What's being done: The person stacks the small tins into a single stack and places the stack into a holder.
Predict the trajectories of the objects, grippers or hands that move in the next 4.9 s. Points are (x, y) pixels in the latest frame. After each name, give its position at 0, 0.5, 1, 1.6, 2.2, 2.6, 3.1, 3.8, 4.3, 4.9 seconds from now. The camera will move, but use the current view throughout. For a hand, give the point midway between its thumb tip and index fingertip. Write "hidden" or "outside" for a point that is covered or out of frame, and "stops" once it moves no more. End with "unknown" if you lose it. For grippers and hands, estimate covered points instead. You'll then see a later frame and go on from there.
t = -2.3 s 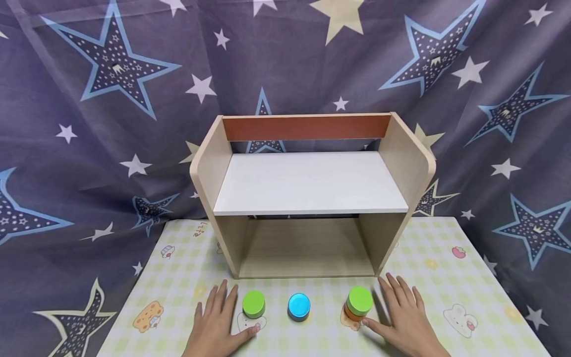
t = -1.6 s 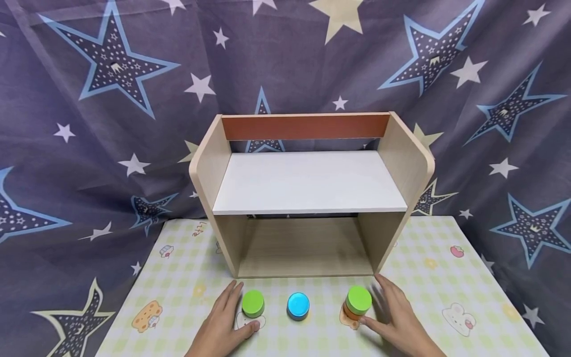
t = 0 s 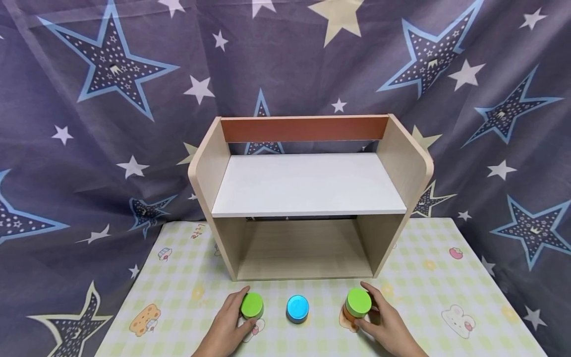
green round tin: (252, 305) (253, 305) (258, 304) (270, 304) (280, 301) (287, 298) (293, 296) (305, 291) (317, 292) (332, 292)
left hand: (247, 300) (248, 300) (253, 299) (264, 297) (274, 295) (281, 292) (288, 289) (298, 284) (310, 285) (326, 286)

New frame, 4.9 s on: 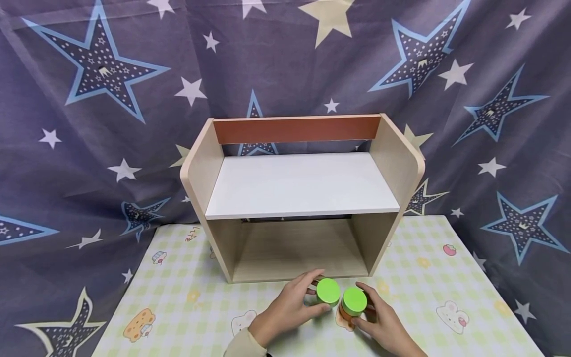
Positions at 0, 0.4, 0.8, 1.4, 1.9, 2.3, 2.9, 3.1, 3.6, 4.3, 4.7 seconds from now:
green round tin: (327, 292) (336, 289) (346, 290) (355, 293) stops
left hand: (321, 286) (329, 284) (339, 284) (348, 286) (351, 288) (351, 288) (324, 284) (310, 284) (290, 292) (285, 301) (286, 302)

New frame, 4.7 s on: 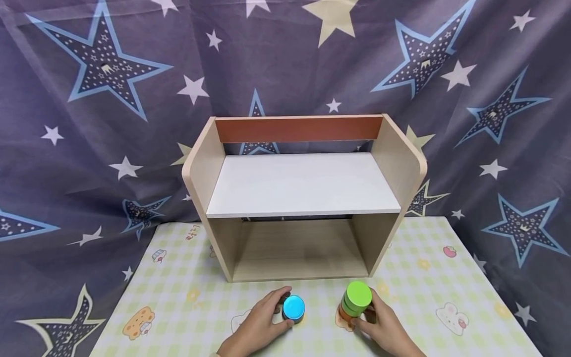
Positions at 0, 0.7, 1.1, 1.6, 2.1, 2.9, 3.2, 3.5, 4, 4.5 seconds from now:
blue round tin: (294, 308) (294, 308) (296, 306) (299, 301) (302, 294) (312, 290) (316, 288) (325, 286) (338, 283) (351, 282)
left hand: (286, 302) (287, 302) (288, 301) (290, 294) (293, 289) (304, 285) (307, 282) (315, 279) (329, 277) (342, 277)

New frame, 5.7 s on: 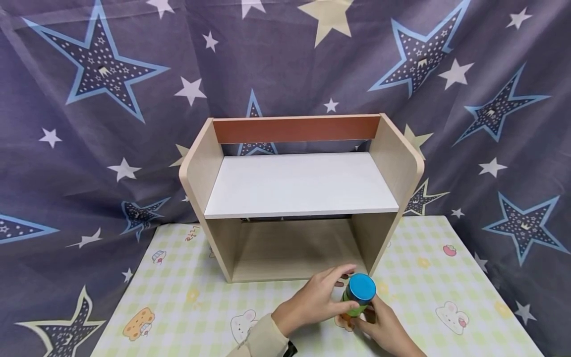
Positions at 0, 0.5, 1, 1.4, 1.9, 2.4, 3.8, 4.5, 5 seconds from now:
green round tin: (356, 300) (356, 300) (356, 300) (356, 300) (356, 300) (356, 300) (355, 300) (346, 298) (332, 296)
blue round tin: (361, 289) (361, 289) (361, 289) (361, 289) (361, 289) (361, 289) (360, 289) (351, 285) (338, 283)
green round tin: (354, 310) (354, 310) (354, 310) (354, 310) (354, 310) (354, 310) (351, 309) (343, 306) (332, 305)
orange round tin: (348, 316) (348, 316) (348, 316) (348, 316) (348, 316) (348, 316) (348, 316) (340, 314) (329, 313)
left hand: (350, 283) (338, 288) (335, 292) (336, 294) (336, 296) (341, 300) (341, 299) (334, 296) (324, 295)
right hand: (342, 301) (342, 302) (342, 302) (342, 302) (343, 302) (345, 300) (349, 301) (340, 299) (326, 298)

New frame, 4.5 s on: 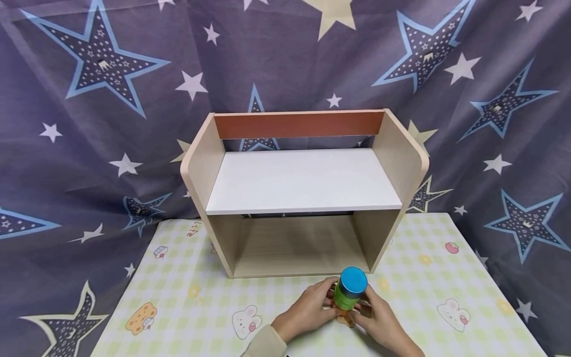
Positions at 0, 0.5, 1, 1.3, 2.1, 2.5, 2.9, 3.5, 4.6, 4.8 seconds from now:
green round tin: (348, 296) (336, 294) (322, 292) (317, 291) (310, 290) (309, 288) (308, 283) (307, 275) (311, 257) (310, 255)
blue round tin: (352, 282) (340, 280) (326, 277) (321, 276) (312, 275) (310, 272) (310, 267) (308, 257) (313, 236) (312, 234)
green round tin: (344, 302) (333, 302) (320, 300) (315, 300) (308, 300) (307, 297) (307, 293) (306, 284) (309, 267) (309, 266)
orange round tin: (341, 310) (330, 310) (318, 308) (313, 308) (306, 308) (306, 305) (305, 301) (305, 293) (308, 279) (308, 276)
left hand: (335, 293) (325, 291) (313, 290) (310, 290) (302, 290) (300, 285) (299, 282) (296, 273) (298, 260) (297, 259)
right hand: (341, 295) (328, 294) (315, 291) (311, 291) (304, 291) (303, 287) (303, 283) (304, 274) (308, 261) (309, 259)

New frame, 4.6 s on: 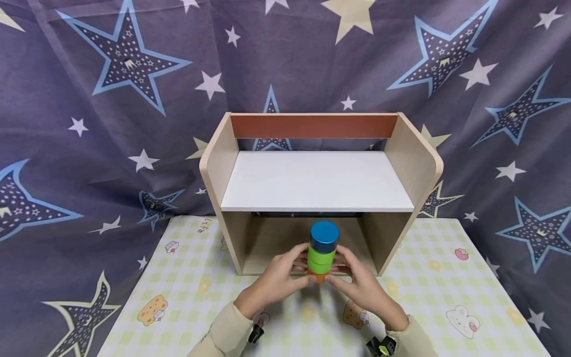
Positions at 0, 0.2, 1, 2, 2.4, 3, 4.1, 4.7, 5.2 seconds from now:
green round tin: (321, 257) (321, 255) (320, 248) (320, 243) (321, 242) (322, 238) (323, 229) (322, 223) (322, 216)
blue round tin: (324, 236) (324, 234) (321, 226) (321, 220) (323, 219) (325, 215) (325, 205) (325, 197) (325, 190)
green round tin: (319, 267) (319, 265) (318, 260) (319, 255) (319, 255) (320, 252) (321, 243) (320, 238) (320, 232)
orange round tin: (319, 278) (318, 275) (318, 271) (319, 268) (319, 267) (320, 264) (321, 256) (320, 251) (320, 246)
left hand: (308, 259) (308, 258) (307, 253) (307, 249) (308, 248) (307, 246) (307, 238) (307, 232) (306, 228)
right hand: (319, 260) (319, 258) (318, 253) (319, 250) (319, 248) (320, 246) (322, 239) (321, 232) (322, 228)

